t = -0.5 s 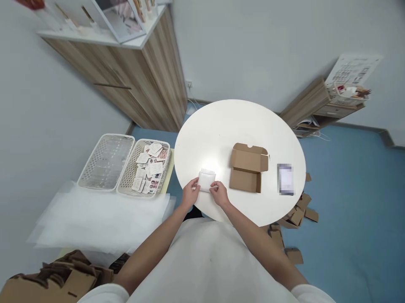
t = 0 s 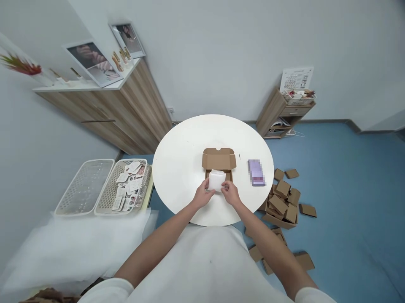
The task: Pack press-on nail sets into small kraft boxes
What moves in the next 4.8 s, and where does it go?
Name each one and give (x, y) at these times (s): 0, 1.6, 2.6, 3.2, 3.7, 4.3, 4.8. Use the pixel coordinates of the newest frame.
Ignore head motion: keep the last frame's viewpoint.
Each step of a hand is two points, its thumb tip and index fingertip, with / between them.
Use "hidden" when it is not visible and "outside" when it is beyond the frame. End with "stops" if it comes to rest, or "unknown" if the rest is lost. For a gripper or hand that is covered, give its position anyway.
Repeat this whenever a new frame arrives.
small kraft cardboard box: (218, 171) (218, 171) (213, 174) (214, 178) (213, 180) (214, 186) (214, 186)
left hand: (213, 192)/(210, 178) (194, 165)/(196, 166) (196, 164)/(205, 168) (210, 187)/(208, 185) (204, 196)/(201, 181) (200, 184)/(201, 182) (200, 186)/(201, 179)
right hand: (223, 190)/(222, 187) (239, 166)/(233, 168) (235, 164)/(225, 169) (225, 186)/(224, 183) (222, 197)/(226, 185) (229, 181)/(226, 181) (229, 182)/(226, 179)

